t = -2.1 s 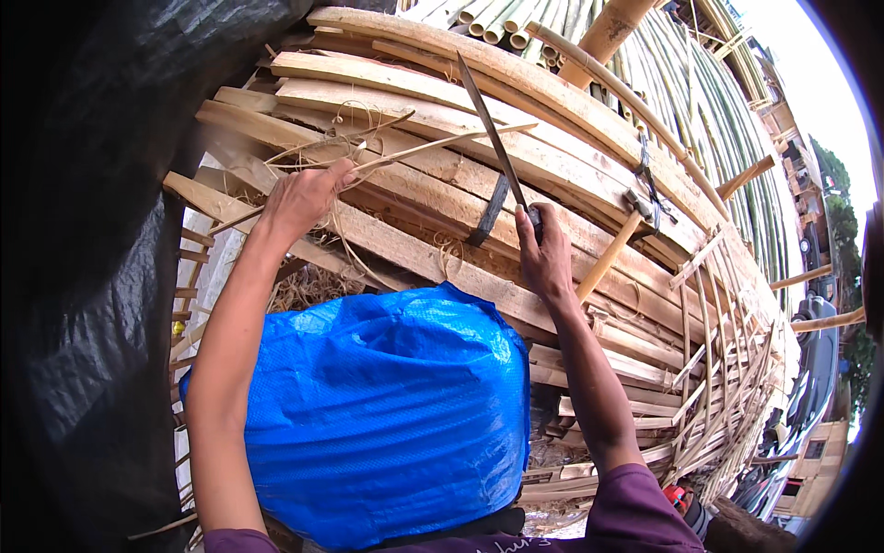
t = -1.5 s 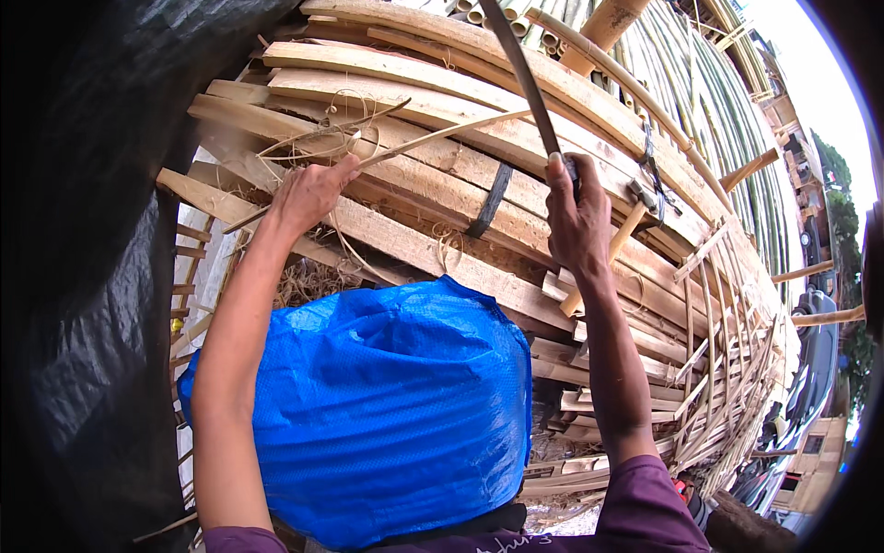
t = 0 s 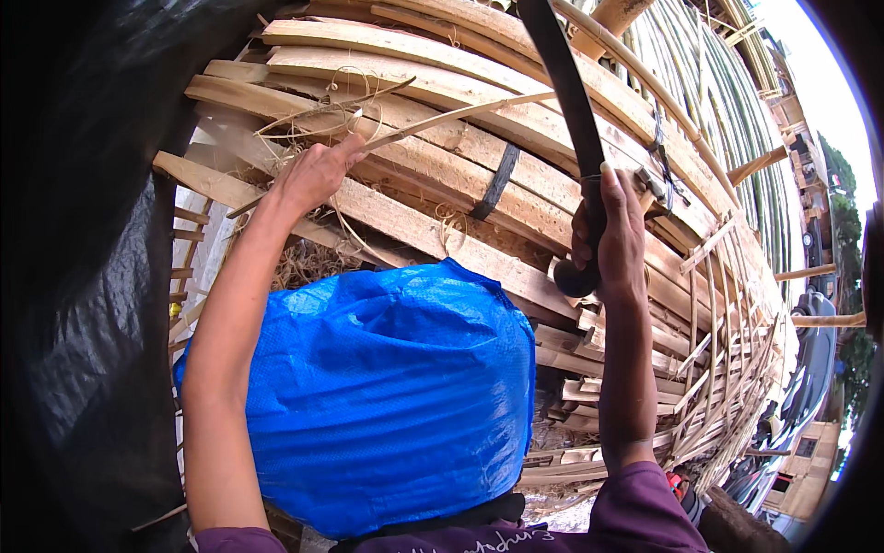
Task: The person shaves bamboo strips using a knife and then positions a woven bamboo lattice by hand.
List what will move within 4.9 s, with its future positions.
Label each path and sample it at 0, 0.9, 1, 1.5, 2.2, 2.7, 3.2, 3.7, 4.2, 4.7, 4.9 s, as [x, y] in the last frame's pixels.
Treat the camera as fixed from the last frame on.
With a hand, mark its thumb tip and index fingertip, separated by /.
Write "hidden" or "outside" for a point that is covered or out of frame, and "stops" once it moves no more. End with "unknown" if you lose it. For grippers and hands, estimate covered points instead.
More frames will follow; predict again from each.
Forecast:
long dark machete knife: [580, 122] [531, 146] [544, 153] [593, 132] [593, 139] [570, 174] [542, 166] [543, 167] [536, 163] [587, 153] [545, 167]
right hand: [610, 168]/[590, 190] [549, 191]/[563, 209] [569, 179]/[562, 207] [608, 181]/[597, 188] [626, 196]/[608, 219] [604, 205]/[591, 236] [564, 227]/[575, 241] [564, 221]/[578, 237] [568, 223]/[582, 232] [591, 212]/[593, 228] [570, 210]/[578, 230]

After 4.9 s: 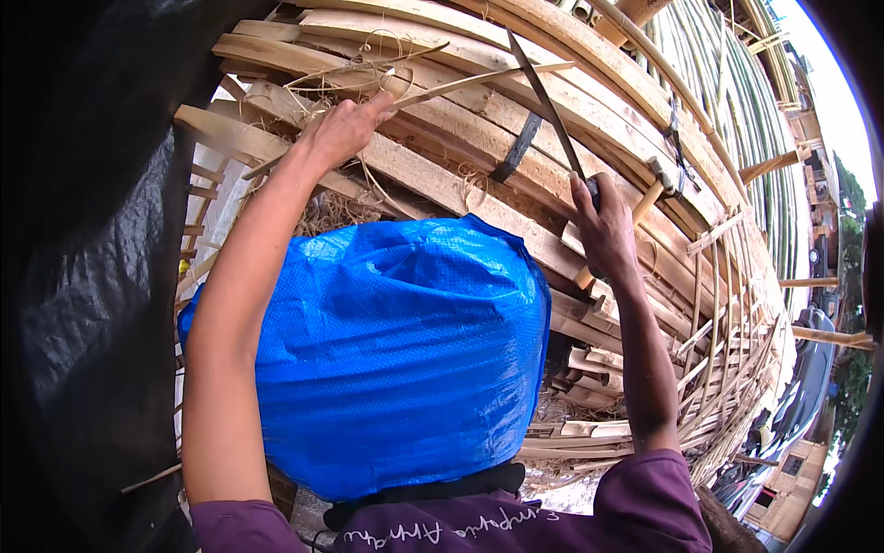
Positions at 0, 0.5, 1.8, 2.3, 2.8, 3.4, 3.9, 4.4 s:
long dark machete knife: [561, 134] [558, 128] [580, 117] [560, 130] [587, 148] [745, 110] [666, 96] [769, 105]
thin flat bamboo strip: [399, 105] [400, 101] [390, 108] [375, 111] [364, 120] [188, 245] [215, 271] [222, 292]
left hand: [374, 114]/[382, 106] [370, 114]/[385, 106] [378, 112]/[383, 103] [381, 109]/[384, 103] [370, 120]/[363, 116] [193, 265]/[187, 250] [213, 295]/[204, 287] [223, 305]/[215, 300]
right hand: [583, 174]/[589, 196] [572, 176]/[585, 194] [611, 150]/[603, 179] [577, 170]/[587, 194] [587, 201]/[593, 219] [675, 122]/[677, 140] [610, 145]/[609, 158] [683, 114]/[684, 126]

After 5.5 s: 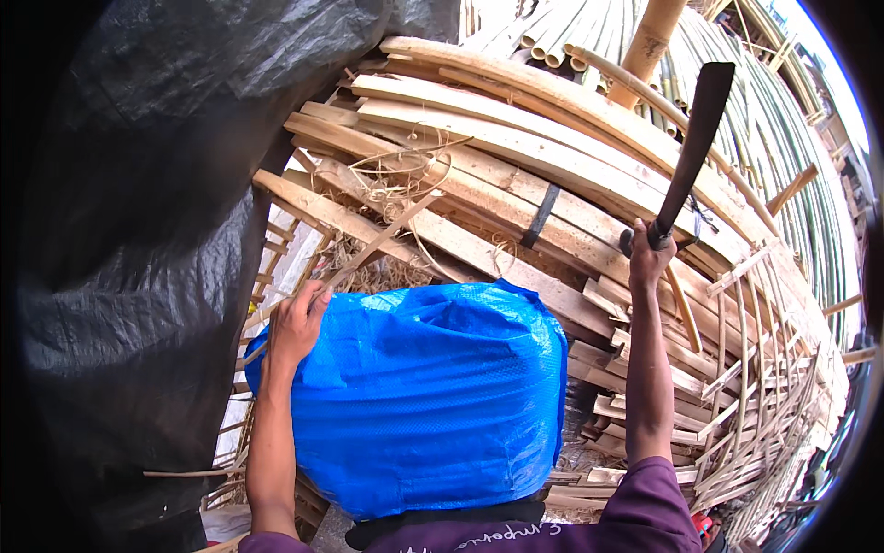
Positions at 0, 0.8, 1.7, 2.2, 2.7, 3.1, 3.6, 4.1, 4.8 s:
long dark machete knife: [689, 163] [604, 202] [601, 175] [595, 177] [583, 208] [596, 197] [589, 193] [600, 181] [587, 198]
thin flat bamboo strip: [331, 282] [445, 183] stops
left hand: [331, 290]/[323, 286] [458, 183]/[451, 178] [447, 195]/[447, 187] [446, 197]/[450, 189] [444, 195]/[449, 190] [449, 187]/[446, 183] stops
right hand: [638, 221]/[639, 229] [595, 288]/[605, 294] [586, 259]/[601, 263] [588, 262]/[600, 263] [579, 273]/[594, 280] [587, 268]/[600, 278] [588, 263]/[604, 265] stops

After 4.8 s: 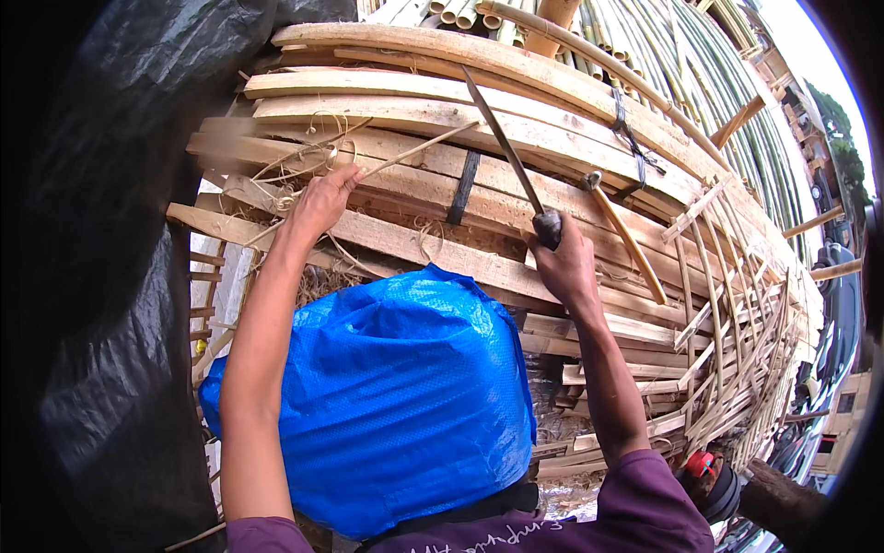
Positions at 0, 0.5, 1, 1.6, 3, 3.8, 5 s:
long dark machete knife: [514, 160] [524, 134] [538, 125] [511, 161] [522, 128] [505, 140] [505, 145]
right hand: [533, 233]/[551, 227] [537, 227]/[556, 218] [538, 223]/[554, 216] [532, 235]/[547, 222] [531, 214]/[550, 210] [519, 222]/[540, 210] [520, 225]/[534, 213]

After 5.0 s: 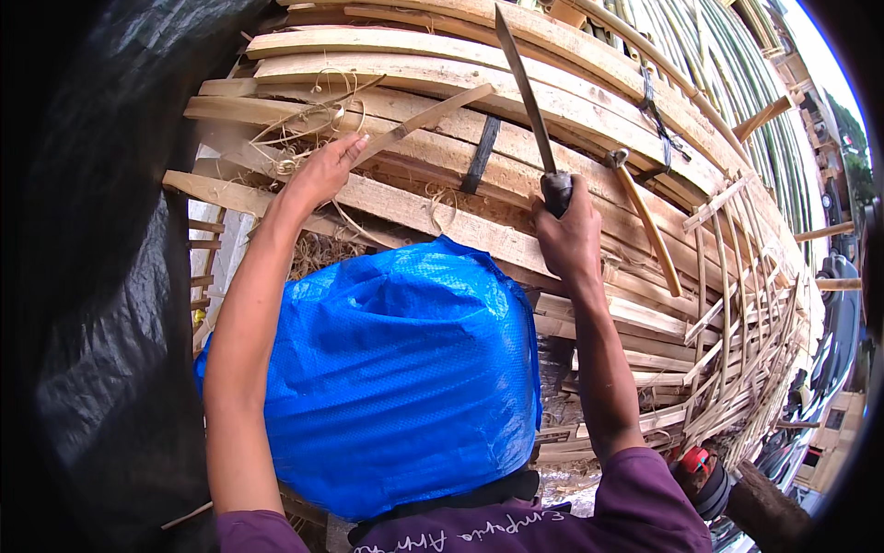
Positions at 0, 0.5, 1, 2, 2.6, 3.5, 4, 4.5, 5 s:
long dark machete knife: [532, 111] [552, 96] [552, 99] [534, 99] [511, 115] [525, 108] [552, 106] [522, 134] [518, 136]
thin flat bamboo strip: [365, 153] [359, 148] [356, 142] [357, 128] [354, 123] [355, 130] [354, 136] [366, 139] [368, 139]
left hand: [365, 139]/[359, 144] [359, 137]/[357, 144] [359, 126]/[346, 159] [355, 132]/[346, 133] [354, 126]/[347, 125] [356, 130]/[352, 127] [355, 136]/[350, 133] [363, 136]/[348, 151] [364, 135]/[347, 154]
right hand: [542, 198]/[558, 187] [539, 183]/[565, 180] [535, 184]/[558, 183] [525, 190]/[548, 185] [522, 201]/[540, 187] [531, 214]/[552, 201] [537, 212]/[557, 200] [531, 222]/[551, 204] [534, 223]/[550, 207]

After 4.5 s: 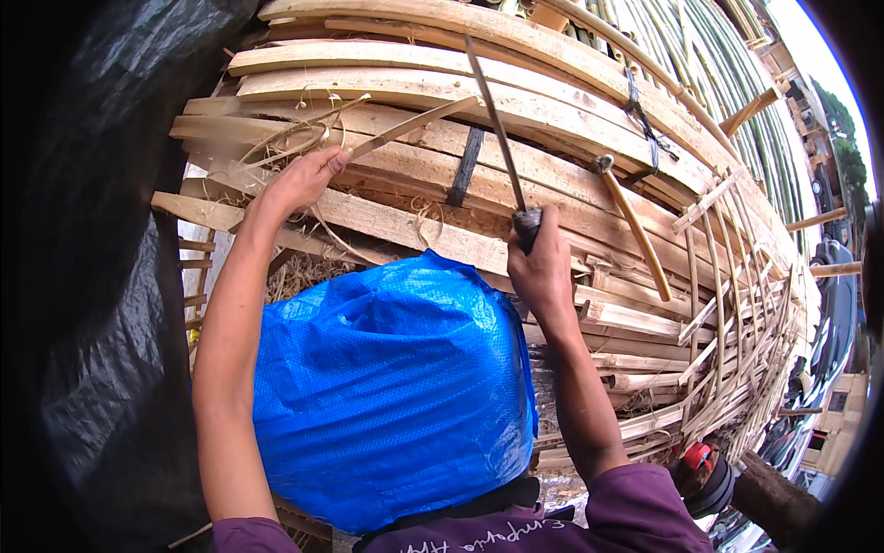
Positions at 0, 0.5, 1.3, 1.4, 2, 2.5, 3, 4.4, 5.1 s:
long dark machete knife: [503, 145] [500, 147] [497, 145] [512, 135] [520, 117] [501, 145] [543, 165] [518, 260] [618, 352]
thin flat bamboo strip: [349, 156] [351, 156] [353, 160] [358, 161] [350, 174] [355, 170] [221, 261] [222, 461] [250, 415]
left hand: [345, 154]/[332, 168] [347, 153]/[331, 172] [353, 160]/[339, 184] [356, 163]/[340, 189] [355, 165]/[342, 199] [356, 160]/[338, 194] [207, 281]/[220, 301] [238, 471]/[224, 460] [267, 435]/[241, 407]
right hand: [516, 232]/[535, 214] [519, 234]/[534, 216] [523, 233]/[538, 214] [526, 227]/[542, 208] [527, 231]/[544, 211] [519, 231]/[532, 215] [542, 249]/[560, 227] [546, 367]/[569, 344] [607, 413]/[630, 396]

